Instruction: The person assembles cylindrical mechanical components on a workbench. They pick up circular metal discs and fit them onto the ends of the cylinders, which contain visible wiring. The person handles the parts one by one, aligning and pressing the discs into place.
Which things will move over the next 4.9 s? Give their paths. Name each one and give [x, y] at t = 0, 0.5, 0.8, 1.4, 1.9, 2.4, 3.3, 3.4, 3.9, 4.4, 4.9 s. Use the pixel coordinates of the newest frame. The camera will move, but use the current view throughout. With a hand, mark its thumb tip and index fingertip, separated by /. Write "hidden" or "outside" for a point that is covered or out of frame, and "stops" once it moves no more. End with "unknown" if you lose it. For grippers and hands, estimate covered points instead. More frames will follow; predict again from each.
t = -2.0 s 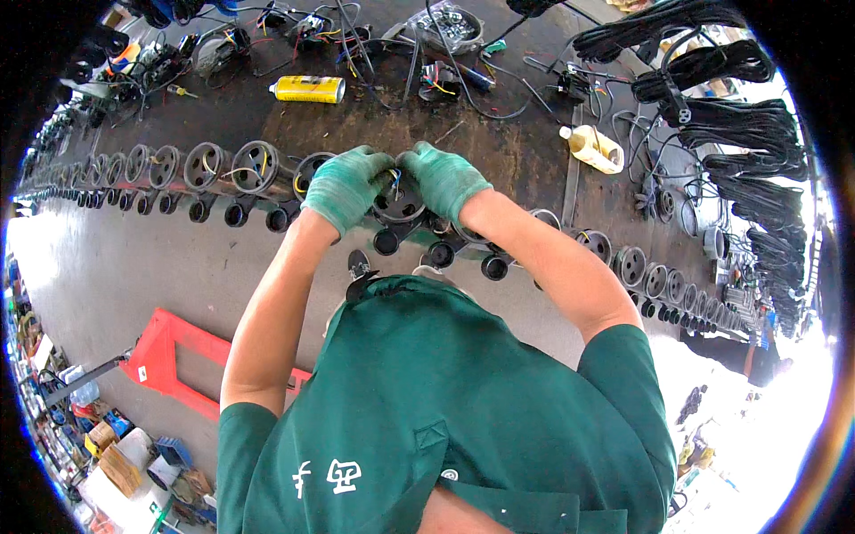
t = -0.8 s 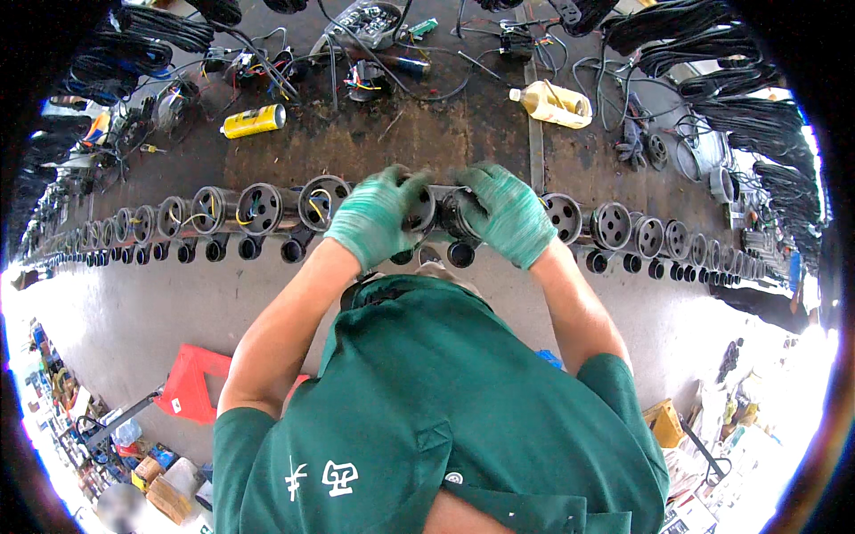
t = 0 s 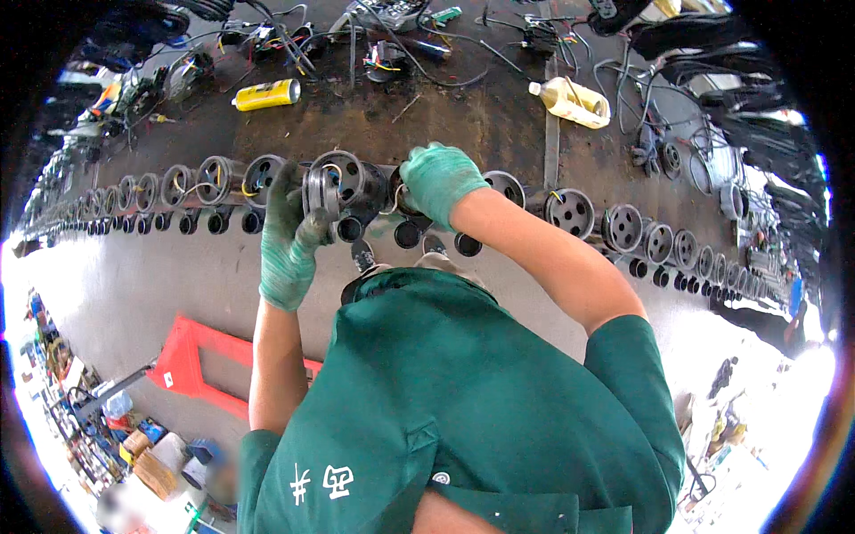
round metal disc with holes: [318, 195] [345, 167] [356, 169] [361, 162] [385, 151] [408, 166] [417, 181] [418, 182] [420, 189] [422, 196] [423, 195]
left hand: [320, 216]/[295, 162] [343, 196]/[333, 119] [352, 205]/[363, 120] [356, 146]/[385, 111] [386, 127]/[408, 116] [412, 160]/[427, 134] [416, 187]/[436, 145] [418, 188]/[437, 147] [423, 202]/[441, 156] [393, 215]/[459, 169] [381, 194]/[452, 190]
right hand: [413, 195]/[417, 182] [436, 213]/[445, 210] [437, 220]/[448, 206] [427, 214]/[436, 194] [420, 190]/[426, 181] [418, 185]/[421, 179] [420, 201]/[441, 183] [423, 201]/[442, 183] [429, 200]/[450, 189] [432, 223]/[452, 199] [457, 251]/[476, 232]

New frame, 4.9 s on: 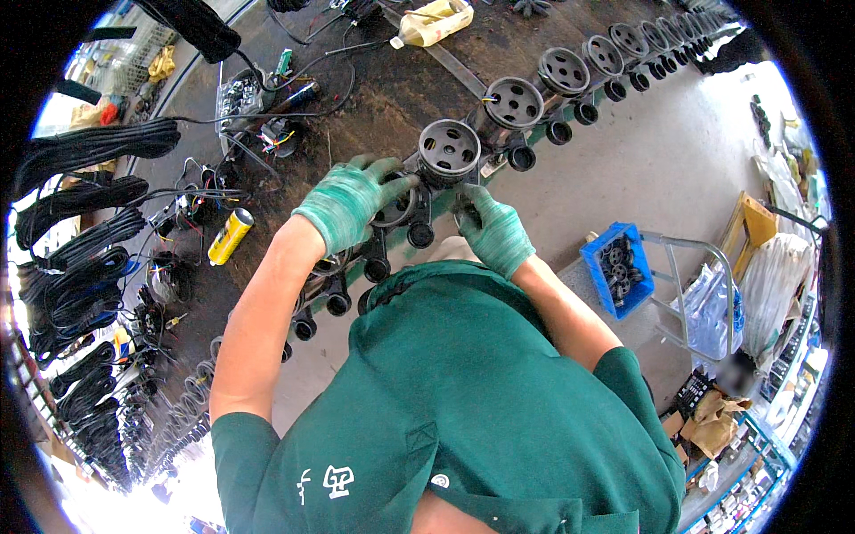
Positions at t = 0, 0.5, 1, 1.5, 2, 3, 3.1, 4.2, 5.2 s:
round metal disc with holes: [449, 147] [449, 147] [453, 148] [359, 126] [375, 174] [420, 170] [422, 170] [452, 144] [456, 144]
left hand: [365, 228]/[411, 175] [378, 227]/[401, 175] [451, 193]/[434, 116] [369, 142]/[317, 120] [385, 189]/[335, 167] [409, 176]/[378, 167] [411, 176]/[377, 166] [469, 172]/[415, 116] [516, 149]/[506, 82]
right hand: [462, 215]/[462, 187] [472, 206]/[468, 182] [496, 191]/[491, 170] [473, 139]/[457, 126] [453, 141]/[442, 143] [451, 145]/[433, 150] [450, 145]/[432, 150] [469, 102]/[445, 97] [563, 106]/[546, 91]

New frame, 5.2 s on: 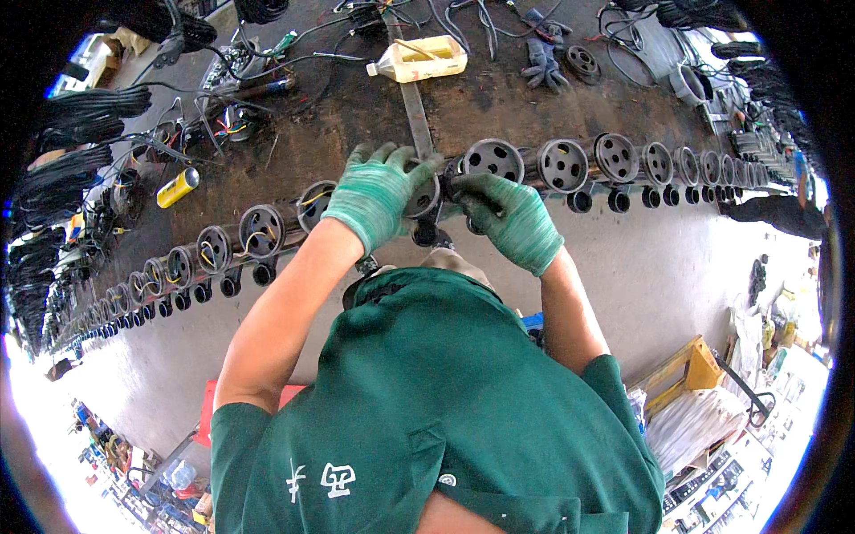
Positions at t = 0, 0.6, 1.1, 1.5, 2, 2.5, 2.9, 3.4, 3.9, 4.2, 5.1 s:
round metal disc with holes: [418, 191] [337, 168] [289, 180] [336, 165] [378, 176] [384, 179] [379, 174] [392, 180] [405, 203] [411, 204] [405, 195]
left hand: [407, 228]/[430, 157] [334, 202]/[275, 142] [327, 203]/[289, 125] [342, 158]/[355, 106] [378, 138]/[398, 130] [392, 158]/[401, 137] [388, 161]/[397, 132] [400, 178]/[407, 136] [374, 215]/[443, 172] [379, 199]/[452, 193] [446, 207]/[493, 141]
right hand: [466, 207]/[458, 184] [411, 210]/[412, 197] [392, 189]/[396, 188] [411, 188]/[406, 181] [395, 197]/[404, 190] [386, 192]/[393, 180] [381, 197]/[392, 187] [391, 192]/[399, 179] [444, 222]/[455, 195] [452, 245]/[464, 220] [488, 253]/[495, 231]

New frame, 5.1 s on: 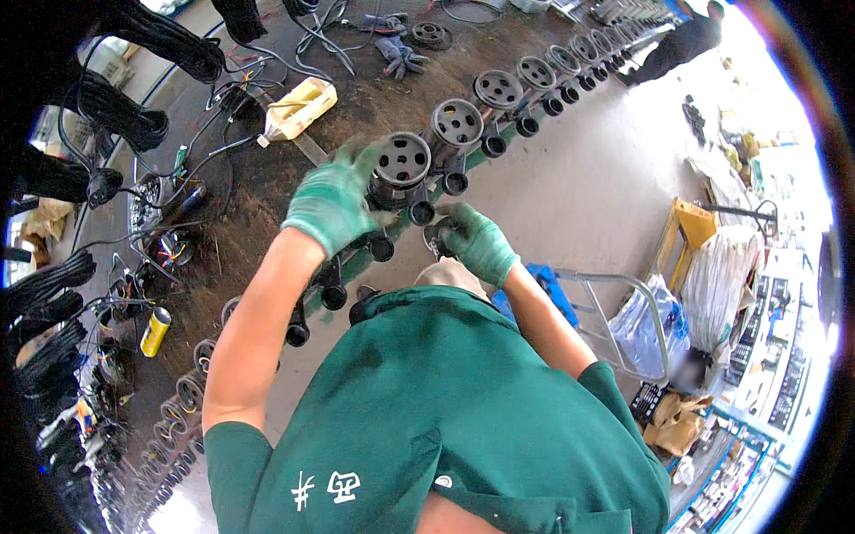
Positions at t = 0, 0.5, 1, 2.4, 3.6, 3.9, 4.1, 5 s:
round metal disc with holes: [401, 158] [343, 145] [333, 189] [419, 172] [384, 176] stops
left hand: [378, 216]/[383, 139] [356, 161]/[319, 128] [354, 202]/[287, 177] [372, 187]/[381, 168] [365, 183]/[375, 168] stops
right hand: [437, 233]/[433, 212] [449, 178]/[435, 158] [408, 170]/[387, 158] [440, 171]/[439, 166] [402, 180]/[393, 169] [406, 178]/[395, 166] [405, 177]/[398, 170] [406, 176]/[404, 170]

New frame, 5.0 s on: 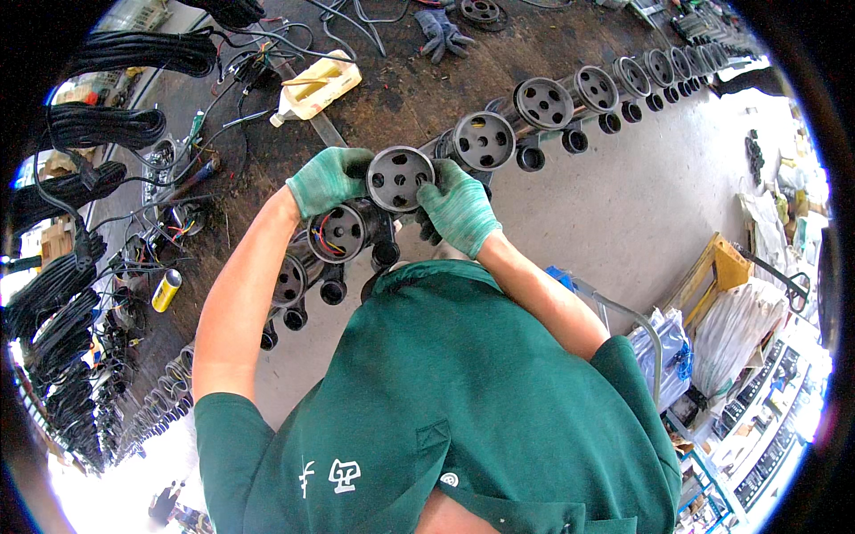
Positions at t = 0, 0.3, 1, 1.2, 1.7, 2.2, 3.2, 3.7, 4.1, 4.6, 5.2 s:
round metal disc with holes: [401, 179] [398, 182] [402, 180] [399, 180] [395, 179] [390, 175] [389, 175] [384, 178] [381, 180] [398, 182] [407, 184]
left hand: [374, 192]/[385, 173] [355, 184]/[372, 139] [402, 214]/[390, 138] [398, 216]/[386, 135] [400, 217]/[390, 134] [406, 209]/[388, 130] [405, 209]/[386, 126] [408, 217]/[391, 133] [407, 217]/[392, 133] [421, 211]/[407, 136] [406, 217]/[397, 140]
right hand: [422, 189]/[423, 177] [417, 190]/[424, 173] [430, 191]/[426, 176] [423, 184]/[417, 177] [409, 192]/[403, 200] [419, 210]/[420, 200] [405, 206]/[413, 201] [428, 216]/[422, 202] [427, 214]/[424, 202] [453, 204]/[446, 193] [435, 211]/[435, 159]

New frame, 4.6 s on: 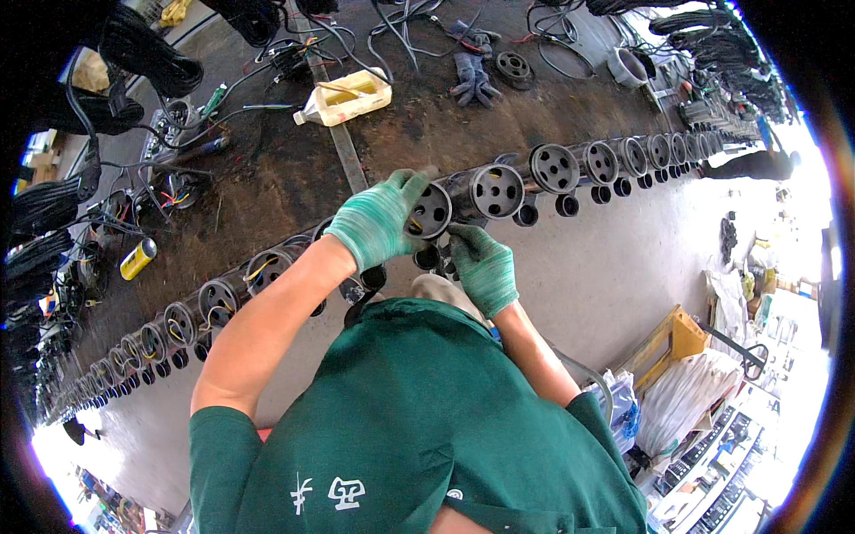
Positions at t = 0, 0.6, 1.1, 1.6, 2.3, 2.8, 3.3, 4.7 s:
round metal disc with holes: [497, 191] [497, 191] [497, 191] [501, 196] [454, 166] [438, 196] [475, 225] [480, 230]
left hand: [424, 242]/[428, 169] [409, 245]/[417, 171] [403, 242]/[429, 183] [477, 225]/[508, 168] [459, 189]/[401, 128] [453, 232]/[386, 158] [498, 248]/[412, 207] [465, 230]/[425, 211]
right hand: [452, 242]/[448, 230] [435, 245]/[446, 197] [427, 246]/[439, 194] [502, 250]/[499, 231] [506, 182]/[484, 167] [493, 190]/[483, 190] [492, 184]/[482, 184] [485, 177]/[465, 181]

